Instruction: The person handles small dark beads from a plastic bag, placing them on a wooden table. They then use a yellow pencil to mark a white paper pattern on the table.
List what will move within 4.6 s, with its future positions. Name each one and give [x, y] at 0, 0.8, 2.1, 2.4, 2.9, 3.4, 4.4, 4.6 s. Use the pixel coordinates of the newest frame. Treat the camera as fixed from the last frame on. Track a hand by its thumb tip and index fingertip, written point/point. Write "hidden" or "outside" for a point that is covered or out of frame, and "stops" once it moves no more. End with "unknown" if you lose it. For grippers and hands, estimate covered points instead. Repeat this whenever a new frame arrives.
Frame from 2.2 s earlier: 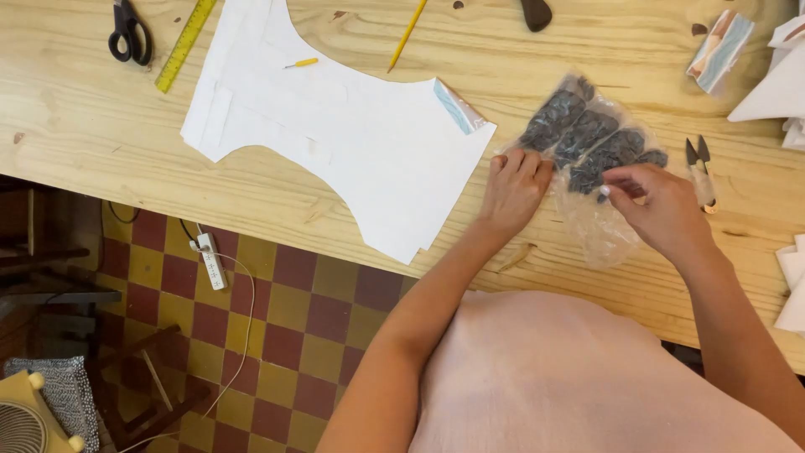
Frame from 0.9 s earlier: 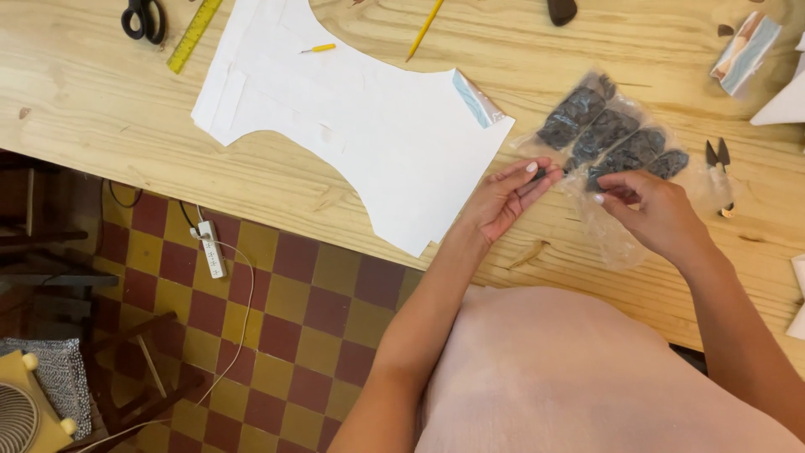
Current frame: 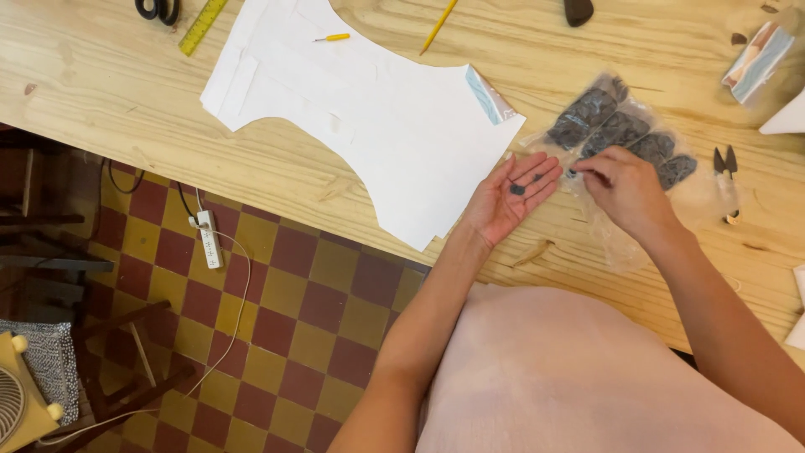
clear plastic bag of dark beads: [621, 143] [624, 140] [599, 143] [602, 145] [608, 147] [614, 150] [618, 135] [620, 135]
small bunch of dark beads: [522, 187] [529, 195] hidden hidden hidden outside hidden hidden
left hand: [514, 153]/[546, 158] [532, 168]/[556, 170] outside outside outside outside [584, 158]/[573, 163] [582, 158]/[583, 158]

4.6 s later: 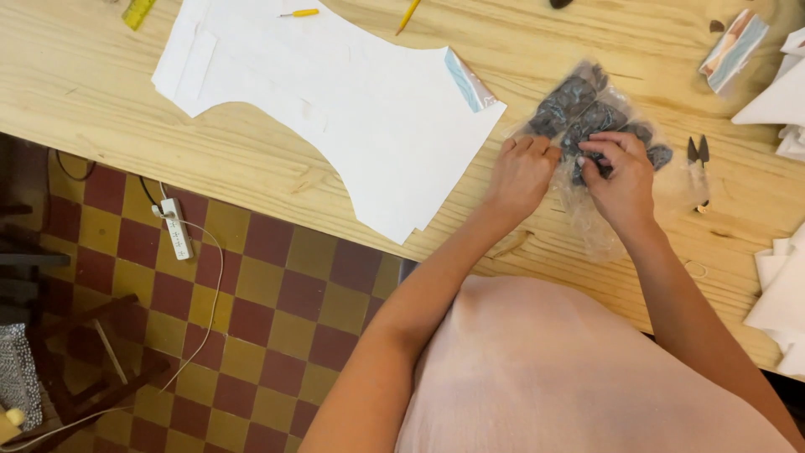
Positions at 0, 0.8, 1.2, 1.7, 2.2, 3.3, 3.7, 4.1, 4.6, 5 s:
clear plastic bag of dark beads: [591, 133] [588, 137] [585, 133] [585, 136] [584, 135] [585, 156] [595, 152] [596, 149] [594, 151] [590, 144]
left hand: [553, 158]/[554, 158] [557, 175]/[550, 165] [511, 168]/[524, 167] [552, 179]/[540, 187] [545, 187]/[552, 176] [564, 164]/[574, 138] [566, 151]/[574, 143] [570, 142]/[569, 156] [563, 145]/[567, 139] [566, 138]/[558, 131]
right hand: [584, 161]/[582, 145] [583, 159]/[580, 147] [581, 160]/[579, 145] [581, 160]/[580, 146] [562, 167]/[572, 158] [582, 142]/[585, 142] [599, 140]/[603, 108] [592, 145]/[604, 108] [591, 148]/[602, 109] [607, 127]/[629, 99]

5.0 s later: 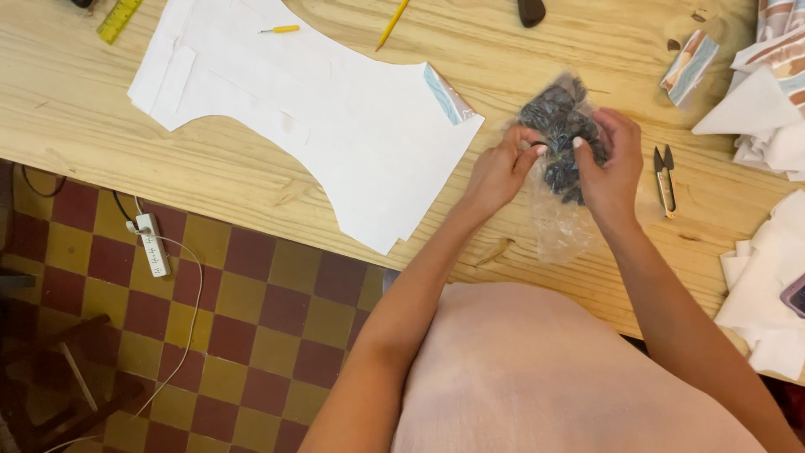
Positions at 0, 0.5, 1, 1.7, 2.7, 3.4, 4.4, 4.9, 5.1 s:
handful of dark beads: hidden hidden [539, 157] hidden [486, 175] hidden hidden hidden hidden
left hand: [541, 150]/[533, 144] [550, 136]/[549, 125] [494, 117]/[551, 117] [488, 151]/[505, 155] [499, 154]/[491, 170] [531, 164]/[539, 155] [525, 151]/[535, 143] [533, 159]/[538, 157] [534, 161]/[537, 156]
right hand: [578, 139]/[597, 113] [598, 124]/[565, 114] [569, 131]/[560, 99] [607, 117]/[597, 106] [592, 141]/[586, 133] [579, 148]/[577, 137] stops

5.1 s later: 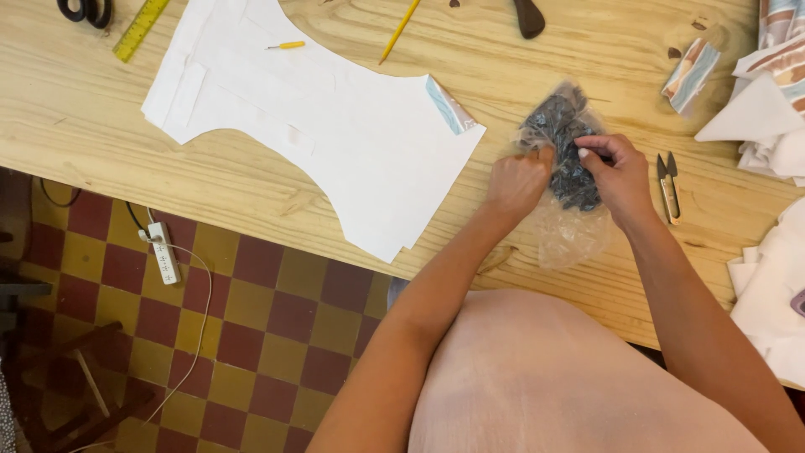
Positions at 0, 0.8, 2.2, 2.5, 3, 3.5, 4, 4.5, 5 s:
clear plastic bag of dark beads: [570, 166] [566, 165] [536, 163] [537, 165] [536, 164] [539, 164] [536, 156] [527, 177] [527, 177]
left hand: [539, 166]/[541, 161] [554, 157]/[548, 142] [497, 128]/[515, 132] [515, 146]/[519, 141] [522, 146]/[516, 152] [528, 141]/[528, 140] [519, 142]/[518, 138] [548, 150]/[547, 144] [501, 110]/[538, 96]
right hand: [581, 151]/[580, 137] [585, 153]/[579, 141] [555, 155]/[548, 141] [556, 157]/[550, 142] [557, 158]/[546, 147] [556, 157]/[551, 141] [556, 153]/[550, 140] [556, 135]/[557, 125] [600, 97]/[591, 130]

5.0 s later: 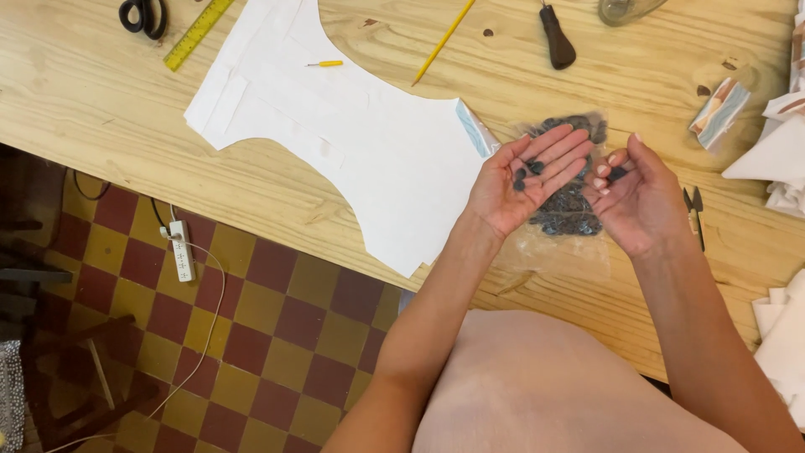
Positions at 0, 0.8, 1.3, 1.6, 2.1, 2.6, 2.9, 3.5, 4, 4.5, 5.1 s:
handful of dark beads: [526, 174] [535, 176] [539, 174] [538, 176] [543, 175] [543, 177] [540, 178] [526, 171] [530, 171] [537, 178] [529, 178]
left hand: [531, 141]/[569, 130] [527, 132]/[567, 129] [546, 135]/[579, 123] [545, 137]/[578, 124] [542, 134]/[581, 119] [544, 137]/[583, 121] [533, 126]/[582, 118] [511, 120]/[568, 115] [522, 128]/[572, 116] [521, 128]/[570, 128] [520, 124]/[580, 120]
right hand: [631, 134]/[621, 166] [543, 174]/[549, 159] [550, 162]/[551, 159] [554, 160]/[550, 164] [596, 137]/[608, 150] [639, 138]/[623, 148] [553, 168]/[554, 156] [549, 175]/[578, 170] [629, 139]/[637, 179] [548, 185]/[544, 165] [628, 132]/[606, 152]

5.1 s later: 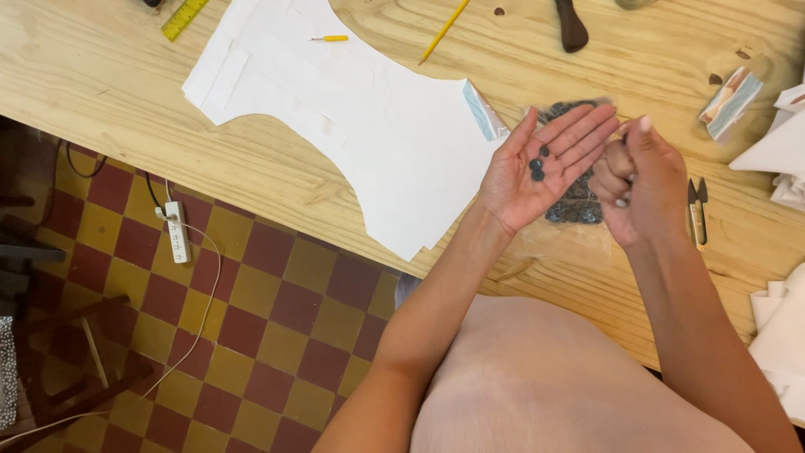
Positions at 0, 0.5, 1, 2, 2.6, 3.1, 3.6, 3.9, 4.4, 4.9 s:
clear plastic bag of dark beads: [575, 201] [575, 201] [575, 201] [575, 201] [575, 201] [575, 201] [575, 201] [575, 201] [575, 201] [573, 172]
handful of dark beads: [538, 165] [541, 168] [545, 172] hidden [551, 179] [614, 191] [544, 173] [533, 175] [670, 195] hidden
left hand: [533, 108]/[594, 106] [548, 112]/[597, 116] [556, 115]/[603, 121] [546, 113]/[602, 119] [589, 136]/[617, 118] [616, 159]/[613, 121] [521, 105]/[591, 106] [511, 109]/[574, 111] [477, 106]/[536, 106] [529, 154]/[544, 151]
right hand: [645, 119]/[620, 139] [586, 133]/[590, 186] [567, 157]/[568, 156] [551, 173]/[548, 159] [649, 127]/[650, 162] [616, 141]/[617, 167] [572, 171]/[552, 161] [542, 183]/[537, 171] [692, 168]/[684, 177] [617, 146]/[597, 154]

